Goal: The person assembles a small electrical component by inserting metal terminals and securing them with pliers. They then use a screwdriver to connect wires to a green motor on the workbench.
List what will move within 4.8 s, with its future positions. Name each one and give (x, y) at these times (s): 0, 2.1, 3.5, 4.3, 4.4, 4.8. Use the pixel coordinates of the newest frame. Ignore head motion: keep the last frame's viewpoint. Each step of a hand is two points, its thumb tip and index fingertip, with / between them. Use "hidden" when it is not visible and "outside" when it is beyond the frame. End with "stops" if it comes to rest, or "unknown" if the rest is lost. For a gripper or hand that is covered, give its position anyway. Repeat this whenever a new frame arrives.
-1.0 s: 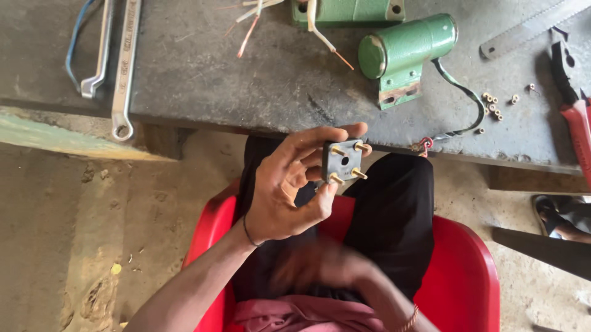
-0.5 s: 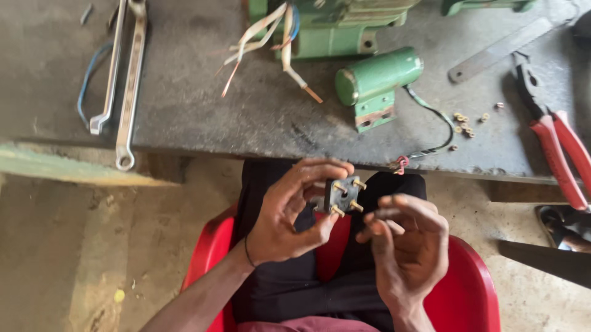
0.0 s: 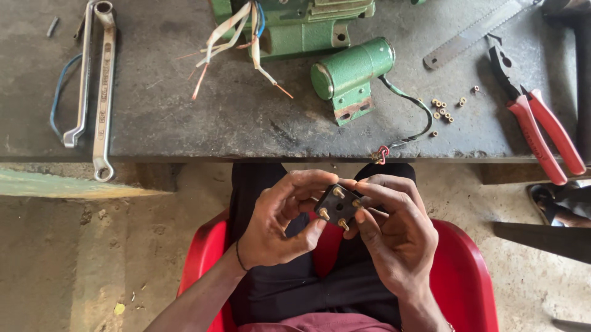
black terminal block with brass studs: (339, 207) (235, 115) stops
left hand: (321, 223)/(328, 179) (193, 17)/outside (298, 91)/(322, 59) (309, 99)/(326, 90) stops
right hand: (359, 214)/(362, 185) (577, 229)/(558, 206) (361, 227)/(364, 193) (333, 237)/(358, 197) stops

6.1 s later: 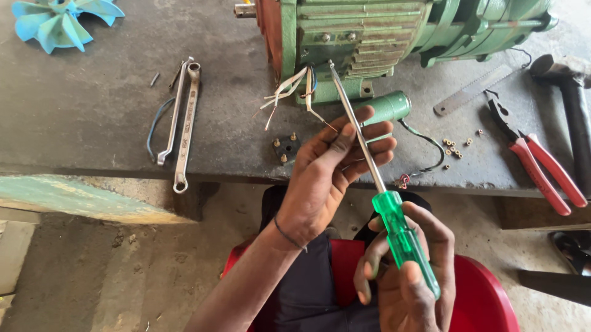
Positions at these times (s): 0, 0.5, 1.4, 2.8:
green-handled screwdriver: (381, 187) (361, 190) (450, 211) (529, 143)
left hand: (344, 129)/(368, 117) (342, 127)/(370, 122) (350, 79)/(361, 73) (332, 69)/(346, 60)
right hand: (401, 265)/(407, 207) (351, 272)/(410, 204) (458, 279)/(476, 231) (524, 192)/(551, 164)

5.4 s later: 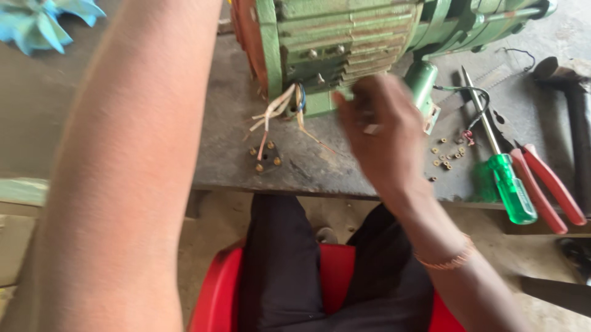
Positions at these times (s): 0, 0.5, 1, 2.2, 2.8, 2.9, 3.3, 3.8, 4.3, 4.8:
black terminal block with brass studs: (265, 158) (265, 158) (265, 158) (304, 197) (307, 201) (307, 201) (312, 205) (318, 208) (325, 214) (327, 224)
right hand: (340, 92)/(352, 87) (329, 105)/(332, 101) (321, 162)/(323, 149) (308, 214)/(313, 201) (311, 217)/(313, 205) (312, 214)/(315, 203) (323, 212)/(323, 185) (321, 219)/(323, 196) (330, 219)/(330, 203) (367, 214)/(339, 211)

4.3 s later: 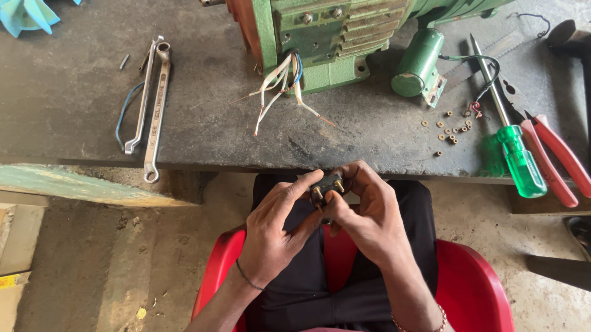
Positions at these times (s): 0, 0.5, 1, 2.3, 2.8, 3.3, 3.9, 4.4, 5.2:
black terminal block with brass studs: (326, 189) (328, 199) (331, 201) (312, 43) (312, 40) (310, 40) (316, 43) (320, 37) (310, 45)
left hand: (326, 211)/(315, 171) (331, 227)/(316, 177) (329, 224)/(322, 180) (316, 203)/(324, 183) (316, 198)/(324, 180) (292, 185)/(292, 172) (286, 102)/(309, 73) (303, 58)/(314, 30) (293, 60)/(303, 35)
right hand: (331, 194)/(331, 178) (369, 187)/(341, 186) (340, 208)/(341, 190) (317, 56)/(335, 38) (316, 55)/(333, 45) (318, 57)/(328, 54) (325, 56)/(332, 61) (323, 58)/(332, 60) (511, 179)/(540, 159)

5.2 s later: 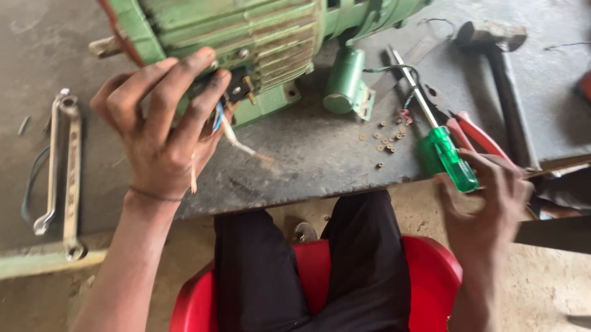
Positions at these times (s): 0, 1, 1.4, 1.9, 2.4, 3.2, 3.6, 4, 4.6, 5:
green-handled screwdriver: (434, 124) (361, 193) (350, 197) (348, 198) (347, 200) (328, 203) (328, 203) (334, 204) (340, 202) (334, 204)
left hand: (223, 102)/(226, 79) (231, 93)/(233, 72) (226, 90)/(232, 74) stops
right hand: (450, 179)/(469, 159) (392, 245)/(404, 232) (381, 247)/(396, 230) (379, 247)/(392, 230) (379, 251)/(393, 231) (343, 244)/(347, 230) (333, 243)/(353, 210) (342, 243)/(348, 223) (339, 234)/(363, 222) (350, 227)/(336, 231)

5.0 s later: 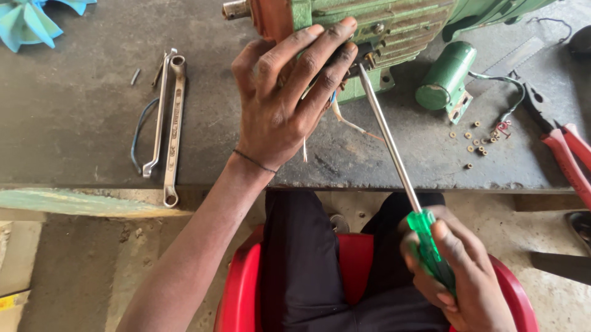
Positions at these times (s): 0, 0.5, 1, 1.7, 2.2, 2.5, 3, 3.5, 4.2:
right hand: (437, 227)/(415, 229) (415, 235)/(441, 222) (415, 229)/(440, 219) (421, 235)/(446, 223) (423, 234)/(419, 230) (422, 239)/(427, 226) (428, 234)/(444, 218) (408, 234)/(416, 229) (408, 239)/(423, 229)

